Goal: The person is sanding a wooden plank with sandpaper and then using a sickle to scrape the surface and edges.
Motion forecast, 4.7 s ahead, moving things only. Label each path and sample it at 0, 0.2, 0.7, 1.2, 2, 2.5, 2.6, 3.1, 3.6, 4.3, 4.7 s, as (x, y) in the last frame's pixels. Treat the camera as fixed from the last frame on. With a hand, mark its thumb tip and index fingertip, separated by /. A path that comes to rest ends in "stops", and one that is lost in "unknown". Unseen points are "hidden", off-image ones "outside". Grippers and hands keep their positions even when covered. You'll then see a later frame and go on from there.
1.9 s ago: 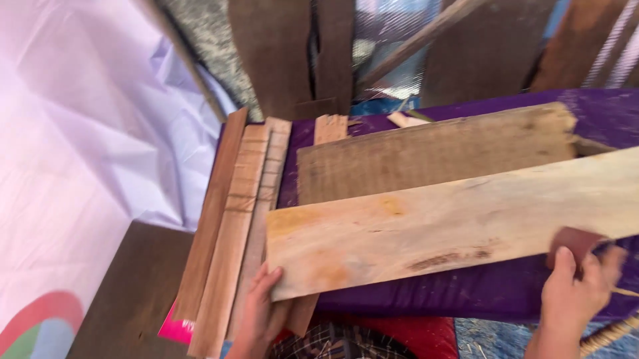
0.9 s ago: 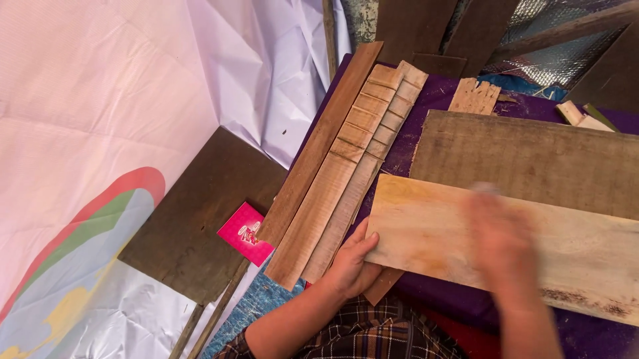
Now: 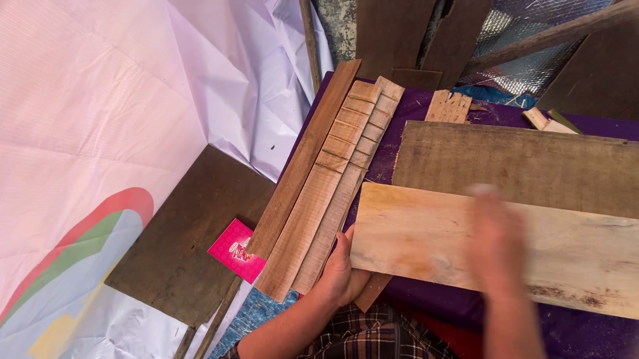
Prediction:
pale wooden plank: (534, 251) (536, 253) (534, 250) (533, 252) (576, 258) (587, 261) (588, 260) (578, 258) (567, 253) (588, 250) (595, 261)
small piece of sandpaper: (482, 193) (359, 215) (401, 213) (558, 235) (438, 255) (588, 286) (455, 267) (524, 235) (612, 224) (468, 229) outside
left hand: (339, 233)/(377, 220) (333, 231)/(371, 217) (327, 229)/(373, 215) (322, 233)/(374, 217) (322, 229)/(372, 214) (327, 230)/(376, 214) (328, 228)/(374, 214) (362, 250)/(358, 216) (360, 248)/(356, 216) (355, 237)/(359, 212) (354, 232)/(373, 213)
right hand: (468, 218)/(470, 194) (381, 249)/(358, 222) (413, 252)/(399, 225) (534, 261)/(532, 240) (446, 293)/(437, 272) (562, 316)/(564, 287) (470, 307)/(458, 284) (523, 280)/(516, 249) (584, 253)/(591, 225) (479, 260)/(466, 239) (621, 300)/(627, 263)

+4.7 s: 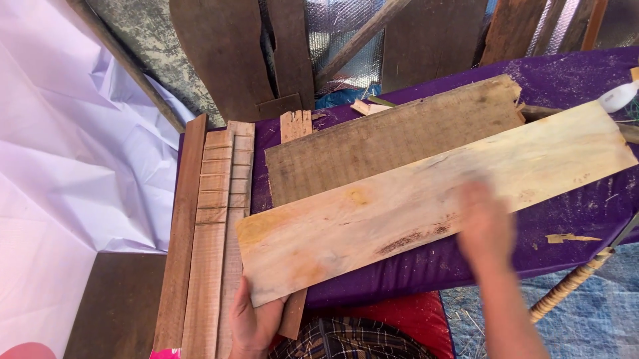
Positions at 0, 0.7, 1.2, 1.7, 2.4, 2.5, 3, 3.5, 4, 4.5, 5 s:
pale wooden plank: (427, 199) (432, 196) (432, 196) (430, 195) (426, 192) (427, 194) (427, 197) (424, 197) (424, 200) (380, 208) (368, 213)
small piece of sandpaper: (471, 181) (407, 235) (412, 234) (362, 232) (407, 189) (473, 157) (482, 142) (485, 162) (467, 176) (386, 214) (383, 233)
left hand: (243, 276)/(259, 247) (222, 279)/(260, 244) (220, 281)/(260, 245) (221, 280)/(256, 248) (224, 281)/(259, 251) (226, 282)/(261, 249) (229, 285)/(262, 250) (221, 286)/(260, 249) (219, 292)/(258, 248) (277, 266)/(291, 253) (264, 274)/(271, 260)
right hand: (472, 214)/(460, 186) (441, 253)/(411, 235) (447, 256)/(417, 237) (388, 254)/(367, 239) (426, 216)/(407, 196) (471, 185)/(461, 166) (474, 166)/(468, 146) (481, 193)/(470, 170) (468, 212)/(454, 188) (409, 243)/(388, 222) (413, 257)/(386, 240)

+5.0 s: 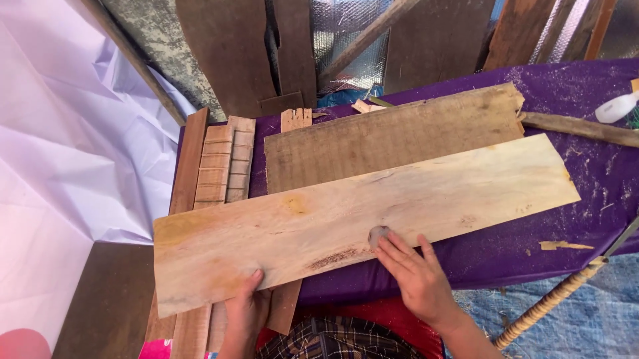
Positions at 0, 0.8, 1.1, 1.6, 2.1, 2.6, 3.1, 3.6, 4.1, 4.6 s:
small piece of sandpaper: (379, 236) (503, 210) (425, 214) (432, 182) (438, 161) (464, 145) (477, 141) (444, 171) (430, 192) (445, 197)
left hand: (260, 272)/(268, 258) (259, 275)/(268, 269) (261, 276)/(264, 268) (262, 275)/(264, 260) (260, 277)/(254, 254) (260, 281)/(268, 270) (260, 284)/(264, 268) (258, 279)/(265, 267) (257, 278)/(246, 258) (257, 274)/(243, 253)
right hand: (408, 261)/(383, 243) (498, 237)/(487, 213) (434, 244)/(419, 224) (432, 211)/(422, 192) (432, 183)/(425, 165) (456, 167)/(447, 145) (480, 167)/(465, 140) (460, 199)/(439, 174) (443, 212)/(426, 194) (460, 221)/(446, 201)

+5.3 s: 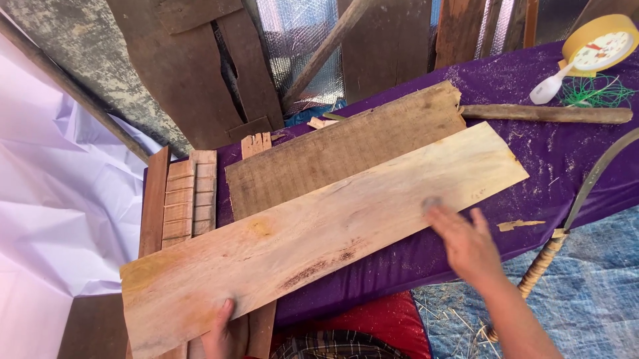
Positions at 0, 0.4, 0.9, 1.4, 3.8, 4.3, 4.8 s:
pale wooden plank: (329, 228) (327, 229) (327, 228) (330, 227) hidden (379, 202) (368, 206)
small piece of sandpaper: (431, 204) (469, 180) (469, 161) (466, 147) hidden (434, 224) (324, 255)
left hand: (229, 300)/(225, 284) (227, 300)/(209, 278) (226, 298)/(210, 278) (231, 292)/(206, 275) (236, 305)/(231, 258) (249, 297)/(254, 279) (277, 297)/(276, 274)
right hand: (454, 230)/(429, 205) (474, 204)/(462, 185) (471, 183)/(460, 162) (472, 168)/(456, 150) unknown

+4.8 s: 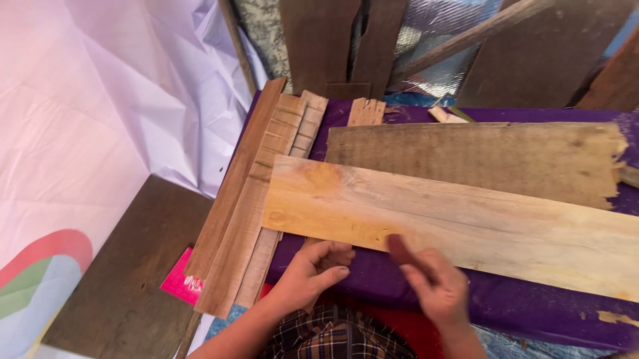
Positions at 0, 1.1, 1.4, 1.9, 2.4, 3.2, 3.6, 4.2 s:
small piece of sandpaper: (402, 253) (393, 206) (340, 169) (348, 168) (381, 193) (284, 182) (294, 193) (285, 188)
left hand: (347, 272)/(351, 249) (388, 218)/(397, 205) (330, 180)/(322, 172) (340, 186)/(347, 163) (372, 211)/(385, 192) (284, 202)/(286, 178) (288, 217)/(294, 188) (283, 207)/(286, 184)
right hand: (404, 268)/(407, 259) (487, 241)/(492, 236) (485, 239)/(491, 233) (486, 240)/(491, 233) (486, 239)/(491, 233) (485, 241)/(487, 235) stops

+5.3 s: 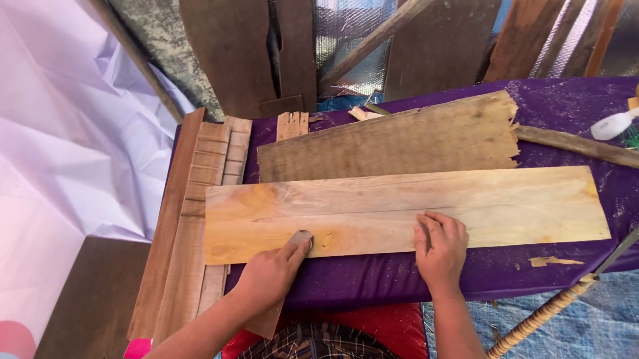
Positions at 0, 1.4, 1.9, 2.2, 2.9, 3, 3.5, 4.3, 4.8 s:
small piece of sandpaper: (301, 240) (223, 187) (220, 197) (211, 192) (252, 240) (244, 230) (257, 209) (306, 209) (326, 218)
left hand: (288, 264)/(307, 240) (225, 209)/(227, 184) (224, 217)/(229, 192) (212, 211)/(214, 187) (243, 264)/(257, 237) (242, 247)/(251, 222) (253, 227)/(265, 205) (298, 230)/(316, 207) (318, 238)/(335, 218)

